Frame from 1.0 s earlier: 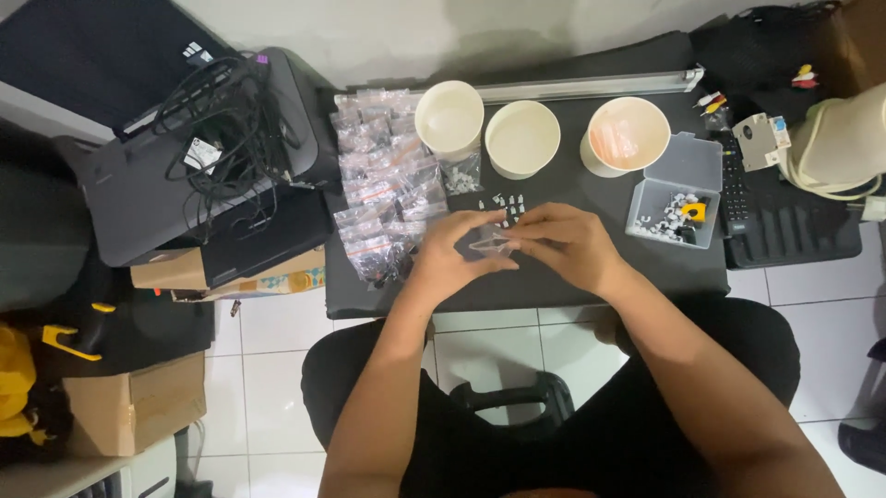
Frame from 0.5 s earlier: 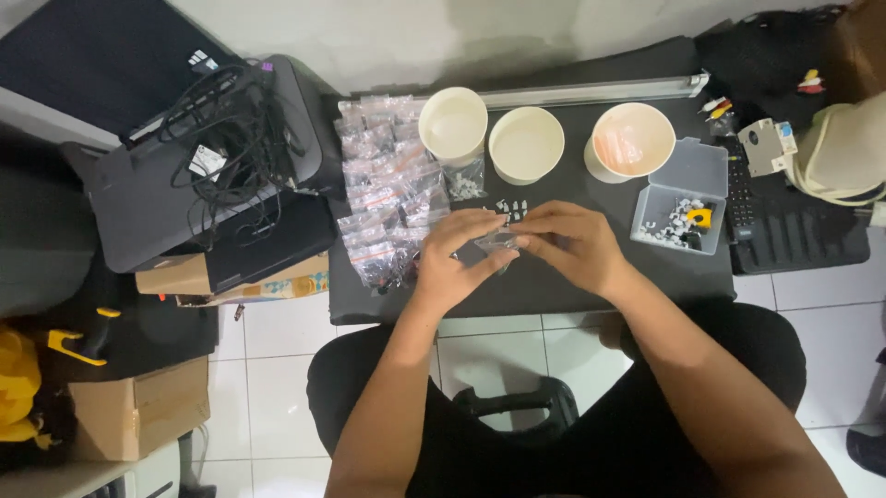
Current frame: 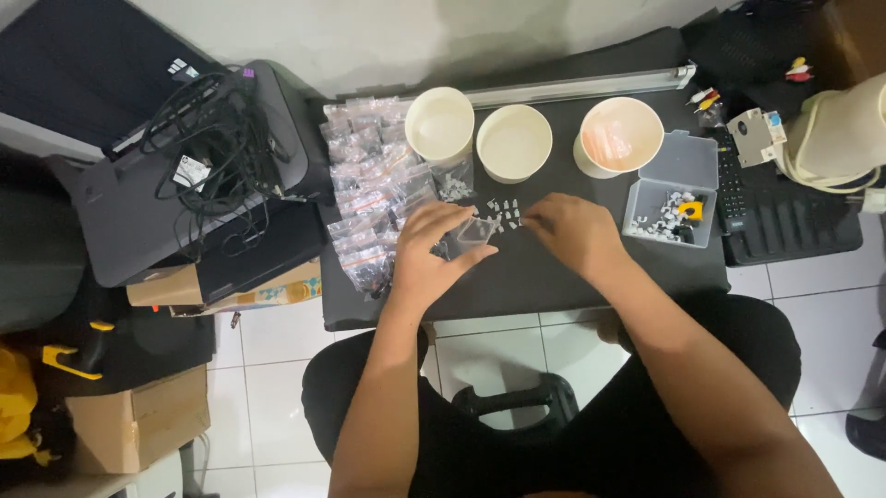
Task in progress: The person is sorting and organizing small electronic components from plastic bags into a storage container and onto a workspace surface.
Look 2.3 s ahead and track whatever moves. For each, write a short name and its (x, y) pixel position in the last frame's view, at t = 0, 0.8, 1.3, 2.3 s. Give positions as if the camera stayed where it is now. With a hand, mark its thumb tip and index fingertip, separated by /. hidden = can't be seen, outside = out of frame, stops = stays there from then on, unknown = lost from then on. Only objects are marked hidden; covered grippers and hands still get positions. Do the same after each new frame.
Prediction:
small clear zip bag: (471, 235) (479, 248) stops
small white clip: (518, 223) (518, 224) (500, 229) hidden
left hand: (491, 246)/(473, 207) (496, 264)/(485, 220) (500, 267)/(489, 226) (495, 263)/(485, 228)
right hand: (531, 220)/(530, 216) (525, 220)/(527, 216) (507, 227)/(504, 223) (515, 221)/(517, 218)

